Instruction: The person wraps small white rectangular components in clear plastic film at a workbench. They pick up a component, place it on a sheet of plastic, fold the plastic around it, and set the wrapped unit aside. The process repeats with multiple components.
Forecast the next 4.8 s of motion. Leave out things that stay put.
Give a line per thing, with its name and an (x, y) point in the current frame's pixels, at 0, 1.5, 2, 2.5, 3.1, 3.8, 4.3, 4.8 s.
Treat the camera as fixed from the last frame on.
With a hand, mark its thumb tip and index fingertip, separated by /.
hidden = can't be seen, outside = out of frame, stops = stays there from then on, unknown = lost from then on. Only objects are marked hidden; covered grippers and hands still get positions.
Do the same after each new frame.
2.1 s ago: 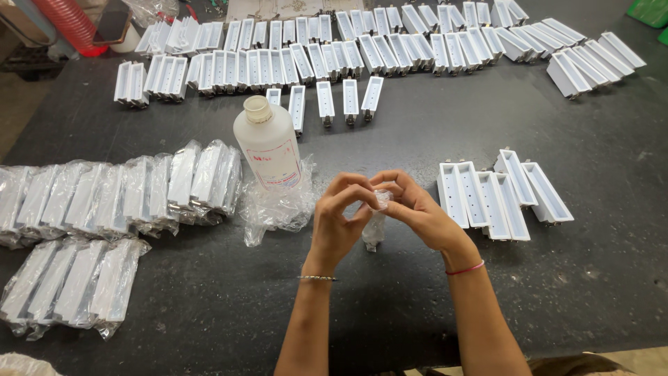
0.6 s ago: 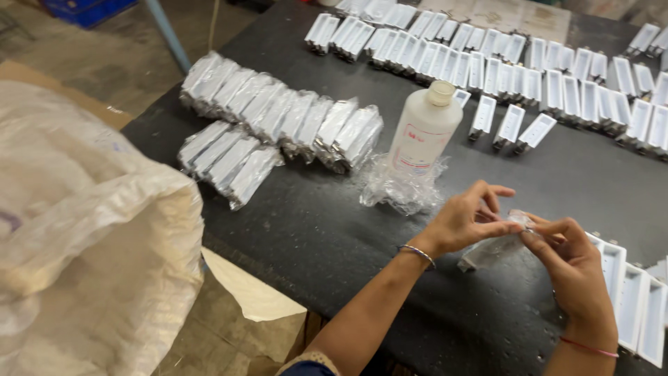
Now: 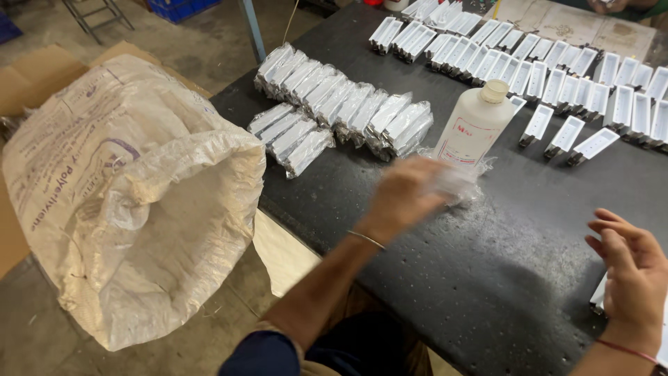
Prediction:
white rectangular component in plastic wrap: (444, 183) (322, 152) (312, 161) stops
white plastic bottle with red label: (473, 127) (473, 127) (473, 127) (473, 127) (468, 127) (431, 110) (453, 130) (452, 137)
clear plastic film sheet: hidden hidden hidden hidden hidden (463, 169) (580, 189) (601, 257)
left hand: (455, 196)/(450, 167) (337, 156)/(331, 123) (331, 160)/(323, 126) (331, 166)/(324, 133) (517, 142)/(454, 54) (468, 124)/(409, 70) (484, 152)/(449, 90) (526, 206)/(513, 146)
right hand: (610, 234)/(602, 231) (499, 373)/(499, 294) outside/(514, 279) outside/(496, 274) (479, 228)/(489, 218) (463, 168)/(477, 160) (570, 194)/(561, 197) (614, 275)/(600, 276)

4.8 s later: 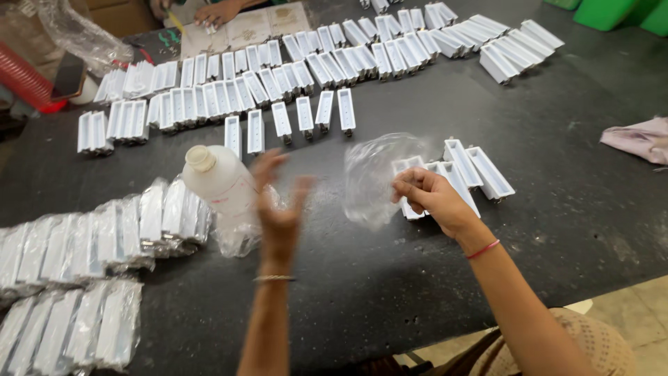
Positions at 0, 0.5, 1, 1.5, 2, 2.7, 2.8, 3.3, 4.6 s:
clear plastic film sheet: (384, 178) (358, 181) (363, 190) (367, 185) (350, 206) (325, 189) (318, 188) (324, 205) (361, 220)
white rectangular component: (405, 186) (405, 186) (405, 186) (405, 186) (405, 186) (405, 186) (405, 186) (401, 193) (378, 213)
left hand: (315, 191)/(267, 160) (336, 180)/(329, 183) (315, 181)/(316, 194) (325, 180)/(328, 196) (305, 181)/(300, 192) (343, 206)/(336, 199) (335, 203)/(330, 203) (341, 210)/(353, 182) (402, 247)/(413, 205)
right hand: (397, 183)/(395, 188) (401, 198)/(404, 185) (427, 187)/(428, 189) (393, 212)/(399, 209) (393, 225)/(392, 186) (389, 228)/(390, 206) (393, 221)/(401, 210) (408, 208)/(415, 208) (401, 226)/(396, 226)

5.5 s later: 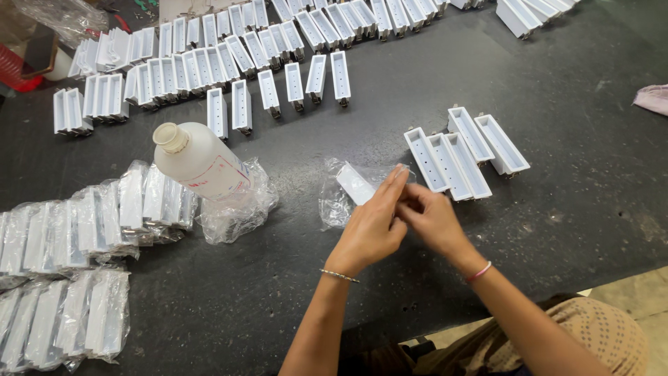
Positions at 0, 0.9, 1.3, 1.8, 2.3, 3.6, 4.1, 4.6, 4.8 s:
clear plastic film sheet: (350, 195) (372, 195) (368, 198) (360, 227) (361, 222) (366, 220) (367, 197) (393, 192) (373, 194)
white rectangular component: (357, 186) (359, 196) (356, 201) (363, 222) (358, 225) (363, 234) (371, 205) (400, 204) (399, 205)
left hand: (392, 222)/(401, 166) (327, 165)/(320, 155) (333, 163)/(327, 154) (358, 202)/(344, 187) (357, 192)/(355, 189) (349, 194)/(347, 196) (353, 188)/(353, 187) (378, 191)/(371, 175) (341, 175)/(338, 168)
right hand: (394, 201)/(390, 192) (384, 211)/(378, 201) (376, 216)/(371, 199) (388, 224)/(377, 209) (384, 230)/(377, 218) (404, 215)/(408, 213) (412, 181)/(422, 158) (400, 192)/(400, 167) (398, 199)/(401, 167)

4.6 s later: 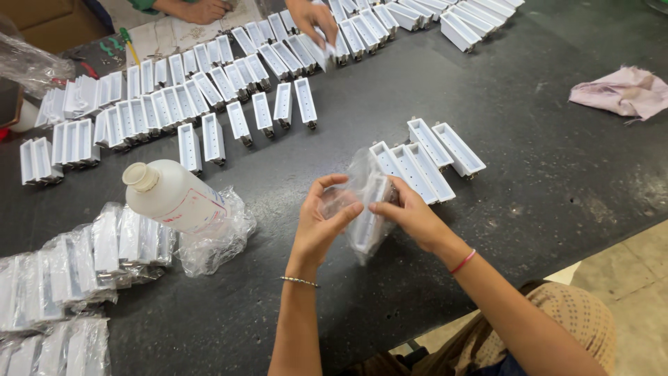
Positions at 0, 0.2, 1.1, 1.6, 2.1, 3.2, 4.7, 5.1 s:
clear plastic film sheet: (365, 204) (347, 208) (349, 233) (371, 194) (366, 205) (383, 201) (375, 215) (394, 204)
white rectangular component: (372, 214) (372, 215) (375, 234) (380, 208) (376, 214) (380, 212) (374, 229) (386, 212)
left hand: (351, 204)/(343, 190) (314, 193)/(311, 186) (322, 195)/(322, 196) (374, 214)/(361, 197) (366, 202)/(353, 184) (373, 197)/(352, 179) (376, 202)/(361, 184) (387, 205)/(378, 187)
right hand: (371, 203)/(370, 179) (371, 210)/(371, 179) (369, 225)/(364, 198) (385, 195)/(383, 173) (377, 211)/(379, 172) (387, 205)/(377, 183) (382, 217)/(378, 186) (418, 190)/(404, 174)

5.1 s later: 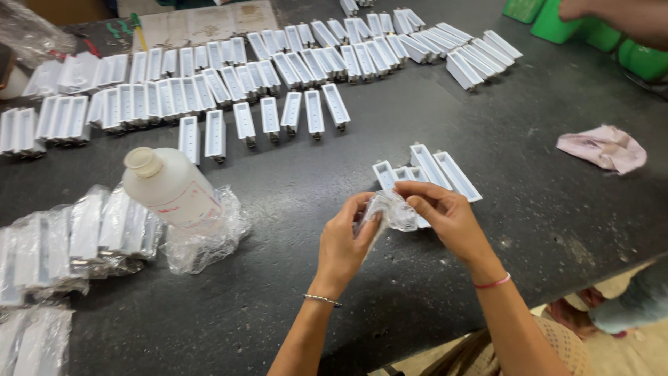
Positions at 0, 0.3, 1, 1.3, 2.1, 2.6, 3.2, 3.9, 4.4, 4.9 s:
clear plastic film sheet: (384, 214) (388, 226) (396, 233) (394, 232) (386, 253) (388, 257) (392, 256) (389, 261) stops
white rectangular component: (376, 221) (383, 231) (393, 239) (391, 237) (384, 262) (388, 266) stops
left hand: (378, 215)/(371, 197) (388, 227)/(375, 203) (393, 241)/(408, 216) (392, 235)/(397, 212) (394, 247)/(390, 227) (400, 252)/(392, 234) (404, 251)/(394, 227) stops
right hand: (408, 204)/(397, 188) (405, 220)/(392, 199) (408, 214)/(404, 202) (404, 210)/(402, 209) (397, 234)/(392, 226) (407, 247)/(397, 235) (409, 242)/(404, 233) (402, 232)/(402, 230) (407, 247)/(403, 235) (407, 236)/(404, 229)

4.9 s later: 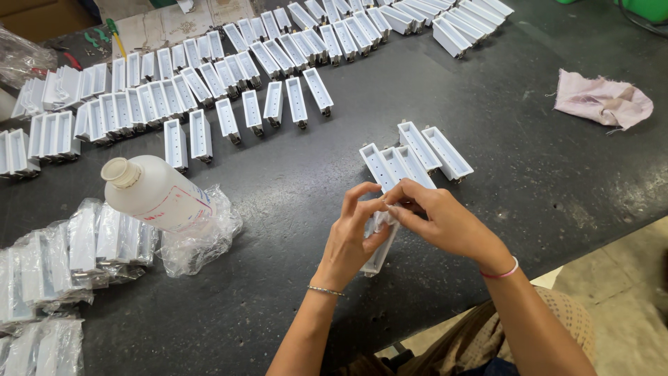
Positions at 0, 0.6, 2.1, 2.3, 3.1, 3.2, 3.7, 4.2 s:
clear plastic film sheet: (379, 238) (399, 225) (83, 329) (90, 327) (96, 350) stops
white rectangular component: (379, 244) (400, 227) (83, 329) (90, 327) (96, 350) stops
left hand: (392, 228)/(383, 205) (409, 215)/(400, 194) (105, 317)/(55, 305) (113, 317)/(50, 312) (333, 268)/(328, 251) (341, 265)/(336, 250) (270, 240)/(243, 225) (189, 180)/(86, 168)
right hand: (393, 212)/(390, 205) (417, 192)/(413, 187) unknown

